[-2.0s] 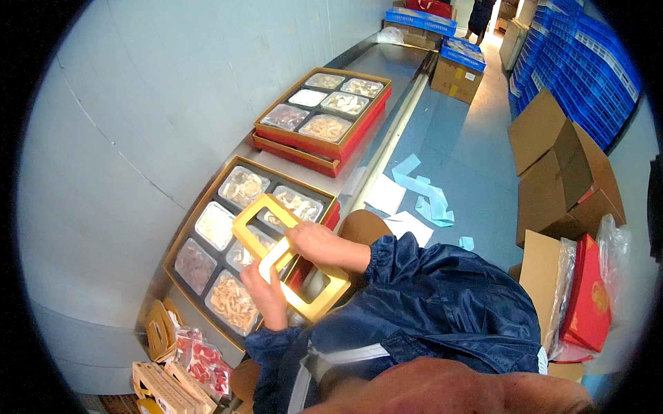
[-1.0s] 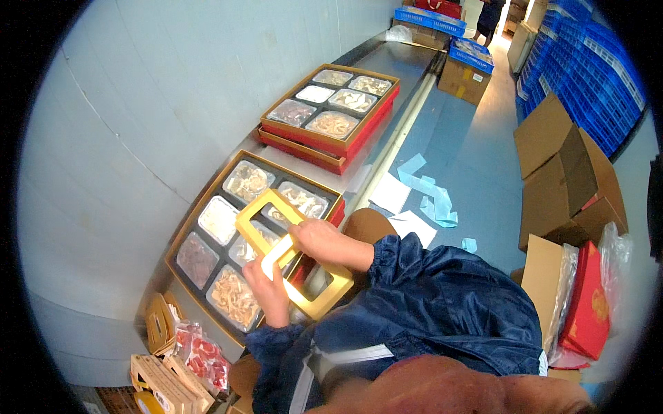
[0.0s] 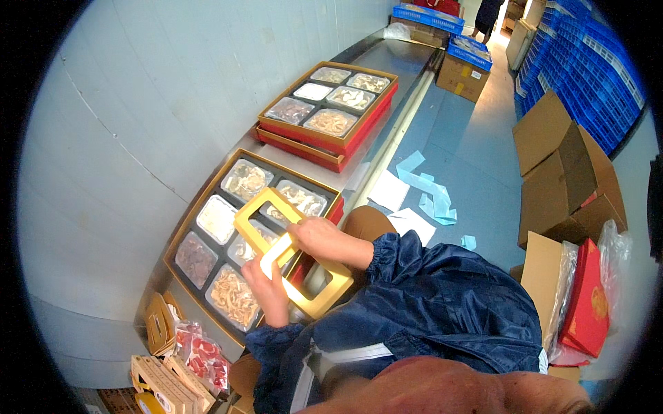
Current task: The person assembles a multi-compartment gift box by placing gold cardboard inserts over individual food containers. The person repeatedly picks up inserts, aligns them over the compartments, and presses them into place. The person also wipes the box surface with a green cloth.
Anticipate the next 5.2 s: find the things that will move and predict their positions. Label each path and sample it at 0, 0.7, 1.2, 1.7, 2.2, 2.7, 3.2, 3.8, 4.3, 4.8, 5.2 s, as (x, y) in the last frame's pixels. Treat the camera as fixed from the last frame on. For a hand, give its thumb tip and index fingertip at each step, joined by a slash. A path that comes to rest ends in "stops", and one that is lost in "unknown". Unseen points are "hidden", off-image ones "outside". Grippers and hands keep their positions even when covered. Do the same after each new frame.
gold cardboard window insert: (307, 274) (306, 275) (307, 275) (306, 275) (306, 276) (305, 273) (226, 261) (203, 252) (202, 252) (198, 254) (196, 253)
gold cardboard window insert: (270, 220) (270, 221) (269, 221) (270, 221) (270, 222) (263, 223) (228, 227) stops
left hand: (274, 264)/(262, 256) (274, 264)/(261, 255) (274, 263)/(262, 255) (274, 264)/(261, 255) (273, 265)/(261, 256) (272, 266)/(258, 256) (196, 256)/(184, 251) (181, 252)/(179, 254) (181, 254)/(177, 252) (188, 262)/(188, 261) (190, 259)/(189, 258)
right hand: (297, 239)/(300, 235) (297, 240)/(300, 234) (297, 241)/(299, 232) (298, 239)/(299, 233) (298, 240)/(299, 232) (295, 239)/(298, 233) (214, 233)/(219, 225) (193, 232)/(200, 226) (194, 236)/(199, 228) (195, 235)/(199, 232) (205, 250)/(213, 239)

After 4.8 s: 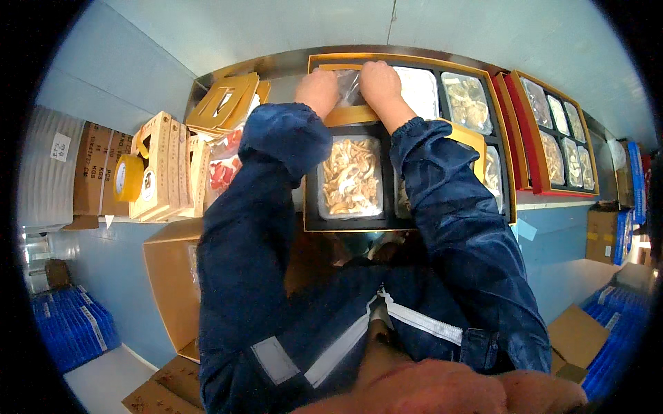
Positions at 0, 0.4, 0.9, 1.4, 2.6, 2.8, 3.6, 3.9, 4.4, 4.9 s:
left hand: (330, 87)/(328, 86) (333, 86)/(330, 83) (332, 92)/(327, 83) (323, 124)/(330, 108) (324, 121)/(328, 119) (317, 119)/(319, 116) (331, 114)/(325, 95) (334, 69)/(333, 56) (329, 63)/(333, 61) (327, 80)/(327, 66)
right hand: (365, 75)/(370, 76) (363, 101)/(380, 99) (363, 123)/(376, 96) (362, 119)/(377, 104) (374, 126)/(374, 124) (374, 111)/(375, 108) (373, 55)/(376, 53) (372, 55)/(372, 54) (370, 59)/(371, 60) (368, 68)/(369, 64)

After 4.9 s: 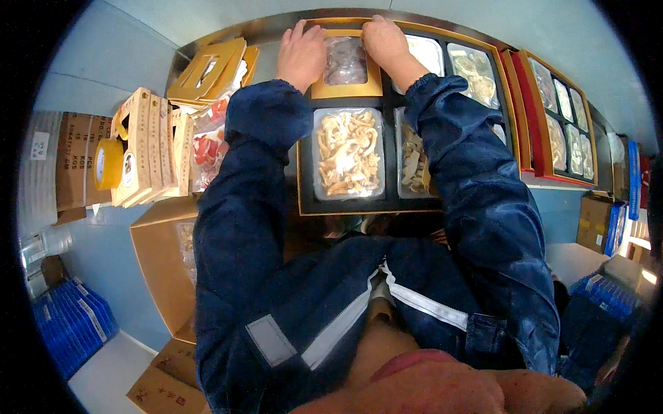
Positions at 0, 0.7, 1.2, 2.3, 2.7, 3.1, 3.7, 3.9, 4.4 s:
gold cardboard window insert: (430, 178) (459, 151) (450, 150) (378, 195) (359, 179) (341, 143) (341, 142) stops
left hand: (322, 44)/(322, 29) (361, 85)/(369, 64) (440, 114)/(423, 78) (363, 171)/(338, 132) (338, 151)/(322, 119) (320, 115)/(311, 99) (321, 114)/(312, 107) (317, 110)/(308, 103) (314, 108)/(308, 100)
right hand: (368, 32)/(369, 29) (480, 135)/(494, 122) (469, 130)/(483, 115) (412, 168)/(422, 149) (389, 151)/(395, 118) (368, 116)/(377, 114) (366, 113)/(376, 104) (365, 110)/(373, 101) (364, 106)/(376, 99)

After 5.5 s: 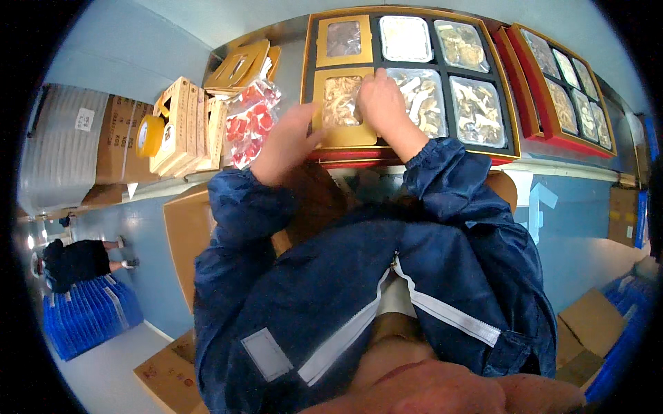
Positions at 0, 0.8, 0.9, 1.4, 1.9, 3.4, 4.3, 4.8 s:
left hand: (326, 127)/(323, 100) (317, 139)/(320, 123) (316, 139)/(319, 122) (315, 138)/(322, 122) (315, 133)/(322, 119) (316, 125)/(323, 121) (326, 85)/(324, 78) (320, 78)/(319, 77)
right hand: (368, 93)/(371, 90) (367, 129)/(355, 100) (367, 137)/(355, 108) (368, 136)/(359, 118) (364, 130)/(351, 118) (367, 127)/(359, 119) (381, 113)/(363, 103) (374, 119)/(368, 109)

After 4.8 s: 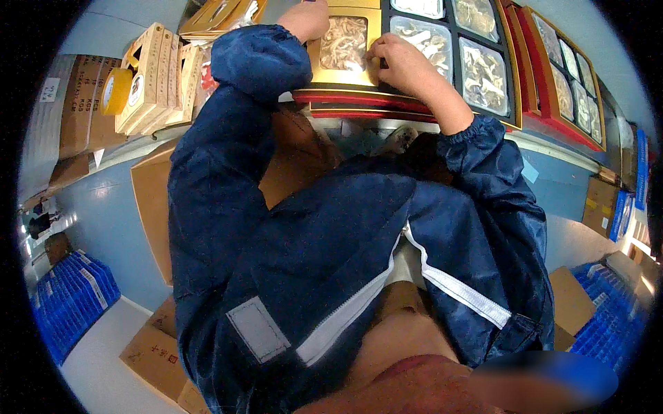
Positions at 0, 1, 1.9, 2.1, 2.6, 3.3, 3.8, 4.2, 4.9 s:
gold cardboard window insert: (345, 45) (342, 51) (344, 72) (345, 78) (348, 96) (344, 95) (341, 91) (347, 90) (347, 90)
gold cardboard window inserts with flaps: (215, 16) (215, 16) (215, 16) (215, 16) (215, 16) (215, 16) (215, 16) (223, 7) outside
left hand: (316, 21)/(314, 21) (315, 12)/(323, 13) (325, 31)/(332, 31) (325, 38)/(333, 36) (323, 71)/(332, 53) (335, 119)/(318, 76) (329, 128)/(314, 84) (232, 19)/(228, 19) outside/(212, 2)
right hand: (376, 68)/(370, 57) (366, 12)/(364, 11) (364, 29)/(357, 30) (357, 35)/(351, 34) (358, 52)/(354, 48) (367, 80)/(369, 48) (368, 86)/(377, 44) (394, 143)/(390, 100) (391, 131)/(395, 89)

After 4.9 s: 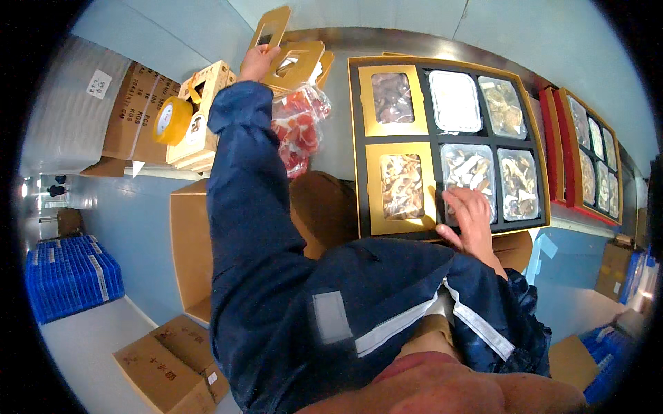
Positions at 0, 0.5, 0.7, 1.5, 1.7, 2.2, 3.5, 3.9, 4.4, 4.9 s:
gold cardboard window inserts with flaps: (265, 41) (480, 140) (483, 219) (463, 271) (463, 268) (467, 280) (476, 248) (463, 275) (460, 292) (447, 279)
left hand: (286, 50)/(281, 53) (457, 209)/(466, 171) (471, 206)/(449, 142) (461, 233)/(458, 229) (461, 234)/(458, 237) (465, 264)/(461, 257) (432, 233)/(437, 213) (452, 247)/(453, 238) (445, 278)/(439, 276) (412, 250)/(418, 246)
right hand: (438, 228)/(448, 192) (502, 139)/(501, 130) (509, 197)/(516, 179) (476, 240)/(497, 218) (479, 239)/(495, 219) (477, 265)/(480, 246) (487, 234)/(498, 193) (464, 253)/(469, 222) (450, 283)/(454, 255) (478, 253)/(489, 238)

